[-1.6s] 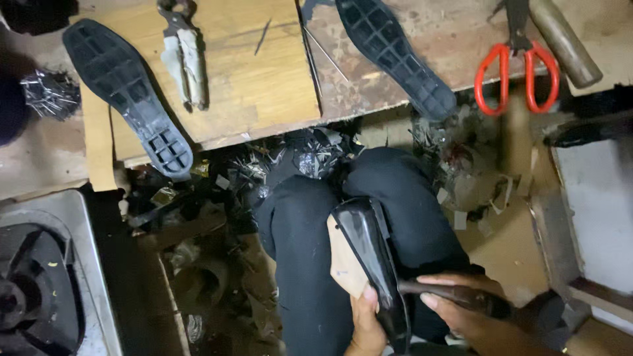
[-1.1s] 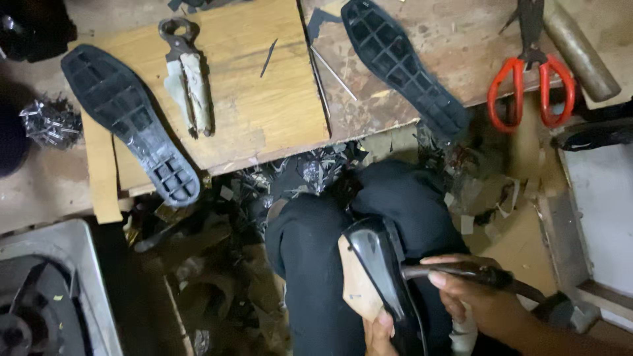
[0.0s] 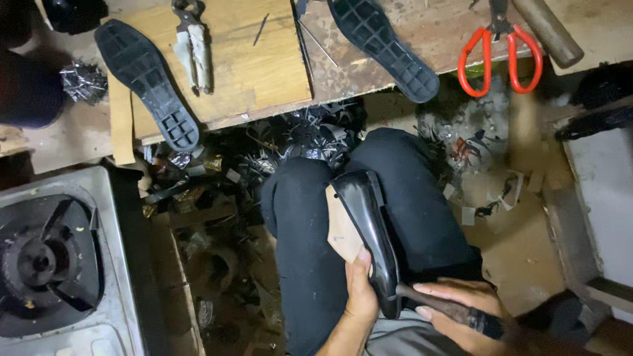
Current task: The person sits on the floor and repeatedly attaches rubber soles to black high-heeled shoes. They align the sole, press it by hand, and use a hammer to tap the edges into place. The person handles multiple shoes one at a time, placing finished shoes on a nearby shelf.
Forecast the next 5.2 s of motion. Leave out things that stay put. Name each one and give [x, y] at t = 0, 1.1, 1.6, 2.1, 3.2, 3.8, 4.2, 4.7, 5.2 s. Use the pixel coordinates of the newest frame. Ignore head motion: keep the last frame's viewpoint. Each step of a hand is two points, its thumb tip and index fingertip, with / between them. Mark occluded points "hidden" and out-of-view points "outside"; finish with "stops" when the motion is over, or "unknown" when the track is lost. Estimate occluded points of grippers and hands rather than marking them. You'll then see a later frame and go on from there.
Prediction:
black shoe with rubber sole on a last: [364, 235] [374, 239] [367, 257] [360, 246] [369, 231] [369, 232] [381, 268] [367, 241] [366, 240]
hammer with white wrapped handle: [470, 318] [456, 268] [466, 273] [446, 246] [463, 227] [459, 207] [454, 261] [468, 298] [475, 280]
left hand: [361, 254]/[363, 233] [374, 259]/[378, 234] [360, 203]/[366, 192] [360, 192]/[363, 193] [371, 204]/[372, 201] [369, 201]/[371, 198] [319, 248]/[330, 230] [349, 252]/[377, 247] [363, 258]/[365, 243]
right hand: [426, 313]/[418, 287] [410, 268]/[412, 225] [421, 271]/[408, 245] [407, 246]/[397, 231] [431, 224]/[416, 218] [421, 198]/[401, 188] [402, 290]/[394, 213] [432, 298]/[421, 254] [428, 288]/[422, 277]

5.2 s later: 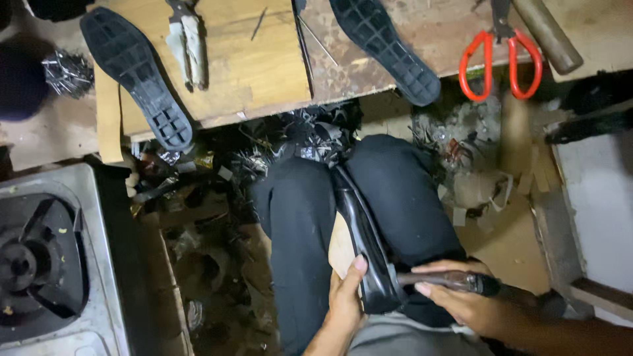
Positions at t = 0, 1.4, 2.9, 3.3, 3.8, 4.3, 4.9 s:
black shoe with rubber sole on a last: [362, 243] [362, 241] [347, 207] [350, 205] [352, 204] [364, 194] [361, 189]
hammer with white wrapped handle: [470, 285] [475, 275] [484, 275] [395, 230] [416, 235] outside [551, 245]
left hand: [359, 262]/[361, 246] [359, 258]/[362, 241] [305, 213]/[304, 199] [310, 212]/[307, 198] [320, 216]/[308, 192] [357, 226]/[347, 162] [356, 222]/[343, 161]
right hand: [424, 292]/[418, 281] [424, 285]/[416, 276] [460, 305]/[456, 284] [390, 246]/[389, 223] [401, 244]/[405, 225] [632, 326]/[568, 300] [500, 232]/[486, 224]

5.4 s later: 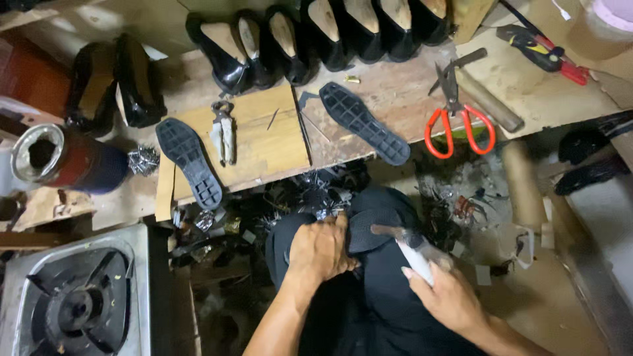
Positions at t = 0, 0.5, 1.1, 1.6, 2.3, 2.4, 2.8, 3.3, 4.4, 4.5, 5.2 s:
black shoe with rubber sole on a last: [357, 235] [355, 236] [356, 235] [355, 235] [350, 231] [349, 229] [344, 232] [405, 280] [373, 285] [371, 285] [385, 291]
hammer with white wrapped handle: [417, 259] [410, 260] [541, 276] [530, 249] [412, 114] [404, 110] [407, 118] stops
left hand: [354, 267]/[339, 212] [358, 266]/[338, 208] [357, 267]/[337, 212] [359, 263]/[339, 218] [357, 267]/[332, 220] [356, 264]/[334, 216] [361, 270]/[323, 206] [369, 293]/[352, 233] [319, 239]/[334, 241] [318, 240]/[334, 242] [338, 247]/[333, 230]
right hand: [406, 271]/[417, 264] [410, 286]/[416, 277] [499, 283]/[477, 273] [470, 249]/[472, 232] [415, 135]/[418, 100] [406, 130]/[405, 96] [406, 203]/[410, 170] [425, 309]/[437, 260] [417, 298]/[394, 276] [418, 296]/[391, 274] [409, 309]/[400, 270]

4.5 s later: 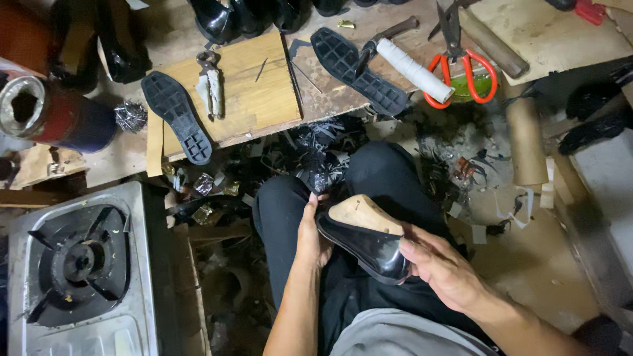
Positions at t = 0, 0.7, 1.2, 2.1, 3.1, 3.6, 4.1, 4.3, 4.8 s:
black shoe with rubber sole on a last: [363, 237] [376, 242] [373, 276] [389, 316] [337, 204] [332, 205] [333, 205] [333, 204] [373, 226]
left hand: [312, 197]/[327, 199] [330, 201]/[326, 186] [379, 331]/[356, 233] [411, 344]/[385, 274] [290, 216]/[293, 205] [287, 216]/[291, 215] [288, 220]/[290, 215] [289, 217]/[292, 216] [364, 279]/[340, 223]
right hand: [407, 244]/[382, 226] [396, 256]/[391, 221] [385, 307]/[368, 243] [396, 316]/[382, 288] [409, 180]/[393, 160] [397, 177]/[382, 166] [390, 185]/[385, 164] [385, 182]/[382, 162] [409, 183]/[383, 185]

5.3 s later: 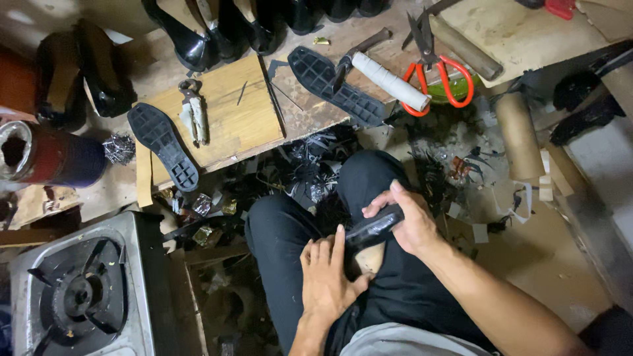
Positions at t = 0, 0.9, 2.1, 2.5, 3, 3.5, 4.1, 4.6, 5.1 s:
black shoe with rubber sole on a last: [368, 237] [342, 220] [135, 59] [129, 27] [135, 36] stops
glossy black shoe on a last: [184, 34] [184, 34] [184, 34] [184, 34] [181, 21] [172, 23] stops
black shoe with bare tan underside: [103, 67] [103, 67] [103, 67] [103, 67] [103, 67] [103, 67] [103, 67] [97, 57] [122, 106]
left hand: [367, 279]/[336, 228] [354, 265]/[309, 226] [142, 60]/[103, 58] outside [226, 46]/outside [189, 35]/outside [83, 23]/[36, 7] [59, 16]/[34, 17] [80, 119]/[89, 100]
right hand: [398, 186]/[377, 205] [353, 137]/[342, 144] [252, 74]/[252, 71] [258, 76]/[257, 73] [263, 81]/[263, 78] [261, 79]/[261, 76] [260, 79]/[262, 76] [259, 79]/[261, 75] [254, 74]/[256, 71]

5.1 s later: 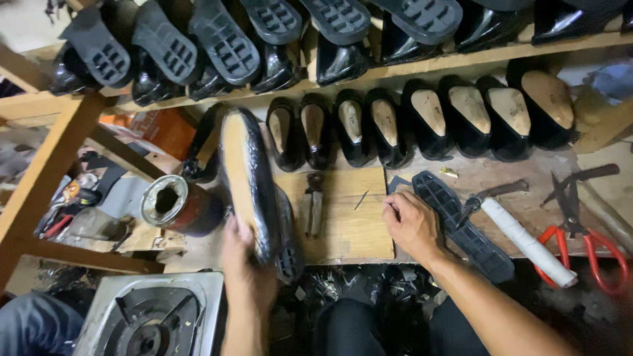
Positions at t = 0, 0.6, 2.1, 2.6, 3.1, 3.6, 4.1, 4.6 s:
black shoe with bare tan underside: [247, 183] hidden outside outside outside outside outside outside
black rubber sole: [285, 237] [285, 237] [285, 237] [285, 237] [271, 223] [422, 287] outside outside
left hand: [247, 230]/[249, 202] outside outside outside [369, 349]/[391, 333] outside/[387, 336] outside outside
right hand: [384, 202]/[386, 199] [382, 207]/[381, 201] [442, 237]/[453, 214] [335, 250]/[338, 234] [268, 247]/[282, 228] [422, 284]/[410, 264] outside outside

